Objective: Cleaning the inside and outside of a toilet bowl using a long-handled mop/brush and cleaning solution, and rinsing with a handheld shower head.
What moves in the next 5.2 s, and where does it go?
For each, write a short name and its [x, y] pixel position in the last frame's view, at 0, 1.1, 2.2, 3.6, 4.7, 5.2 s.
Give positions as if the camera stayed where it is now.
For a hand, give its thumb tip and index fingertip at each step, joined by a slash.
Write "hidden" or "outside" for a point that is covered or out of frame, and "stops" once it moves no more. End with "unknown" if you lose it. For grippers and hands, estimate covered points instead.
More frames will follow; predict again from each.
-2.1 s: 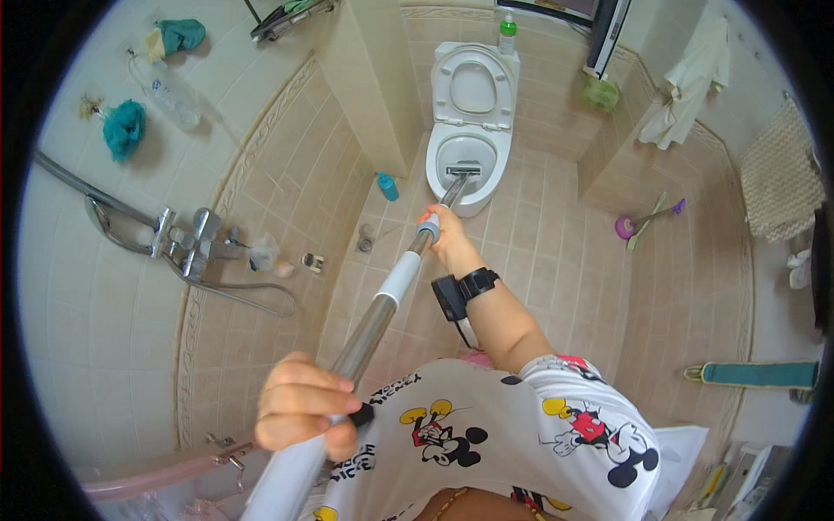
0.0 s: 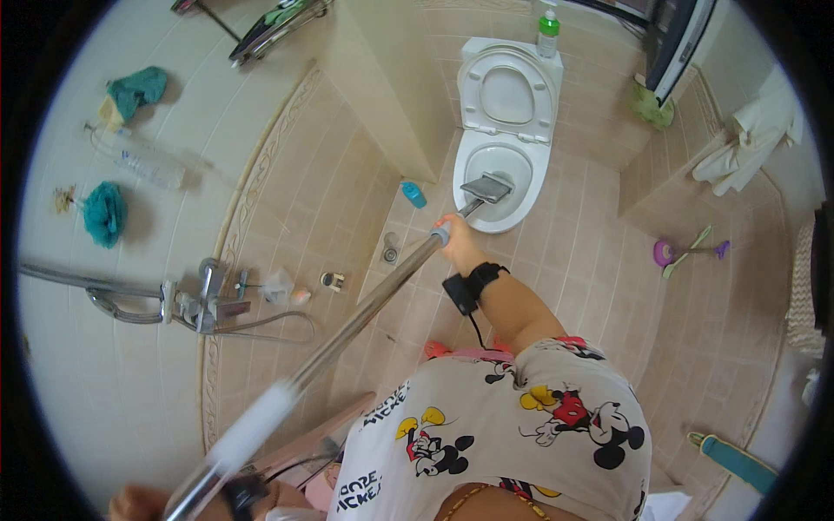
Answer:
long-handled metal mop: [391, 283] [305, 211] [315, 213] stops
chrome handheld shower head: [111, 307] [99, 310] [500, 157] [501, 141] [510, 144] [502, 146]
right hand: [450, 209]/[449, 212] [339, 202]/[333, 220] [500, 168]/[503, 178] [497, 153]/[503, 161] [509, 156]/[517, 164] [502, 158]/[511, 166]

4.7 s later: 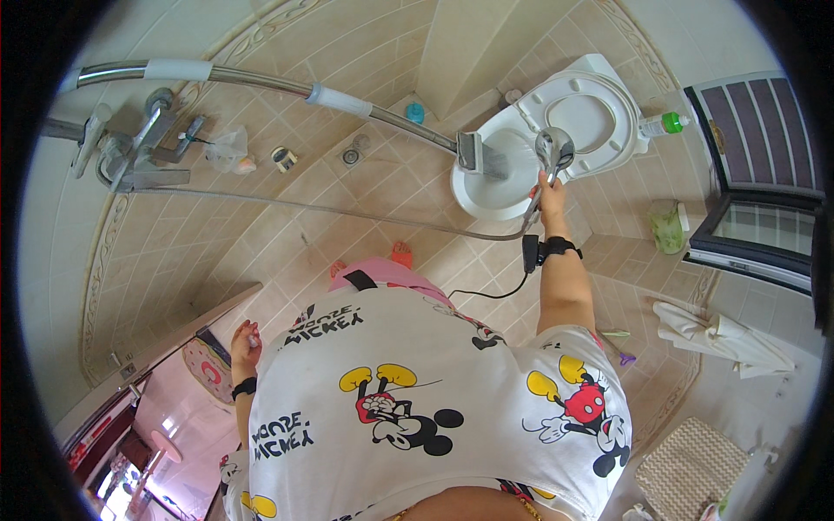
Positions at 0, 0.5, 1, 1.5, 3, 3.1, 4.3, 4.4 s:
chrome handheld shower head: [553, 159] [545, 155] [513, 145] [537, 145] [515, 146] [513, 145] hidden hidden
left hand: [252, 323]/[247, 316] [251, 321]/[247, 314] [253, 320]/[249, 313] [254, 326]/[250, 321] [196, 162]/[198, 162] [198, 159]/[200, 160] [210, 350]/[207, 343] [208, 348]/[205, 340]
right hand: [543, 168]/[541, 178] [536, 165]/[536, 177] [508, 159]/[508, 169] [524, 158]/[526, 168] [511, 156]/[513, 158] [506, 155]/[508, 156] unknown

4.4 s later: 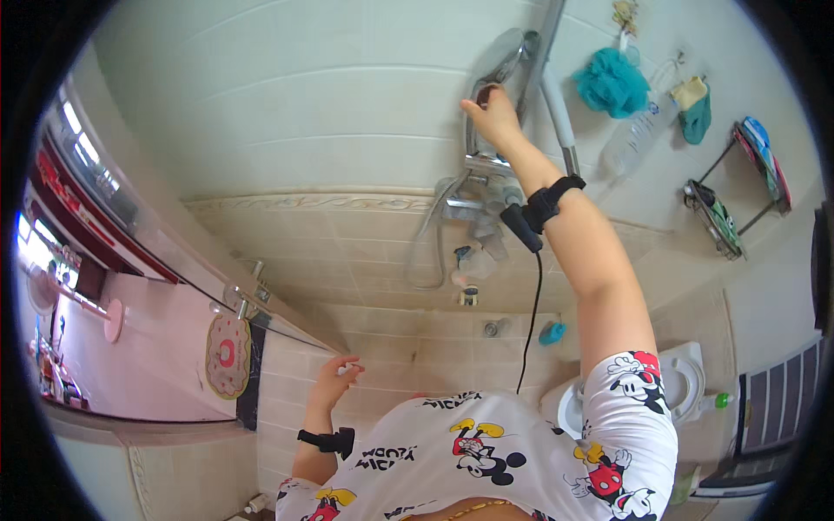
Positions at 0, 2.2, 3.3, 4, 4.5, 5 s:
long-handled metal mop: [572, 160] [647, 385] [652, 379] [561, 347] [650, 367] [582, 272]
left hand: [356, 367]/[355, 359] [721, 206]/[694, 226] [770, 180]/[736, 197] unknown
right hand: [463, 96]/[481, 88] [584, 368]/[591, 363] [598, 356]/[595, 355] [599, 367]/[597, 365] [599, 351]/[604, 349] [597, 315]/[590, 312]

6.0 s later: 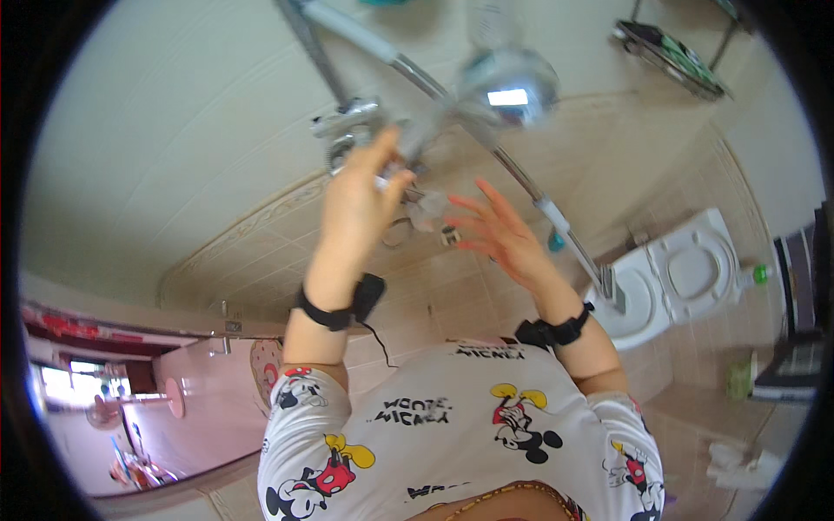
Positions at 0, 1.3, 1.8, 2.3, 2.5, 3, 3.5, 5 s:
chrome handheld shower head: [480, 99] [666, 281] [670, 280] [683, 286] [677, 283] [674, 287] [649, 275] [655, 280]
left hand: [407, 174]/[396, 135] [372, 277]/[367, 268] [348, 327]/[347, 323] [368, 325]/[365, 322] [370, 326]/[366, 322] [375, 328]/[370, 322] [381, 333]/[373, 326] [391, 323]/[382, 307]
right hand: [493, 211]/[481, 181] [643, 298]/[645, 299] [648, 304]/[651, 302] [658, 306]/[662, 306] [654, 308]/[658, 305] [653, 313]/[657, 312] [632, 309]/[636, 305] [640, 309]/[642, 303]

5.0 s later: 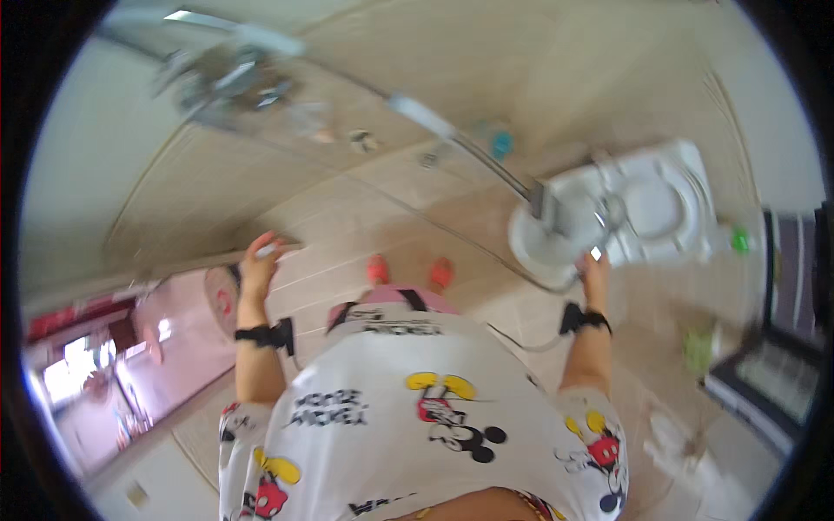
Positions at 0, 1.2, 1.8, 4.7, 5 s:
long-handled metal mop: [399, 104] [399, 104] [399, 104] [471, 238] [420, 180]
chrome handheld shower head: [607, 221] [118, 100] [110, 43] [109, 50] [109, 50]
left hand: [277, 248]/[270, 231] [236, 231]/[239, 221] [213, 284]/[212, 274] unknown
right hand: [585, 251]/[590, 244] [192, 112]/[201, 73] [149, 57]/[155, 30] [465, 203]/[478, 199] [499, 210]/[507, 209]

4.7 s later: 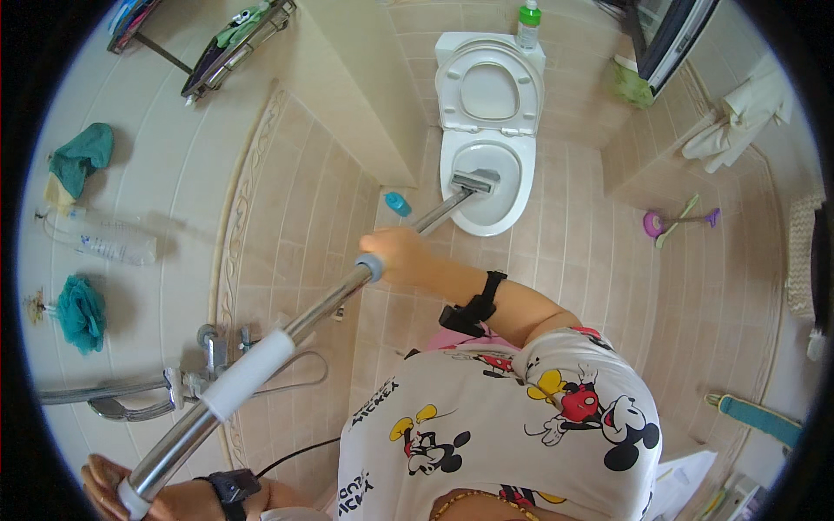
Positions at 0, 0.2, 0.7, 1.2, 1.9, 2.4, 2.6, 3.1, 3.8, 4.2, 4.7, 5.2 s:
long-handled metal mop: [365, 272] [363, 288] [371, 286] [357, 274] [290, 251] [280, 255] [260, 271] [276, 265] stops
chrome handheld shower head: [124, 408] [124, 408] [124, 408] [124, 408] [124, 408] [127, 375] [90, 383] [356, 209] [480, 141] [463, 142] [462, 139] [476, 126]
right hand: [374, 263]/[373, 253] [411, 239]/[413, 232] [420, 236]/[419, 228] [372, 266]/[371, 256] [319, 256]/[318, 237] [308, 262]/[290, 230] [293, 299]/[269, 275] [352, 238]/[353, 237] [481, 152]/[486, 158] [470, 154]/[475, 162] [467, 152]/[474, 157] [478, 141]/[486, 146]

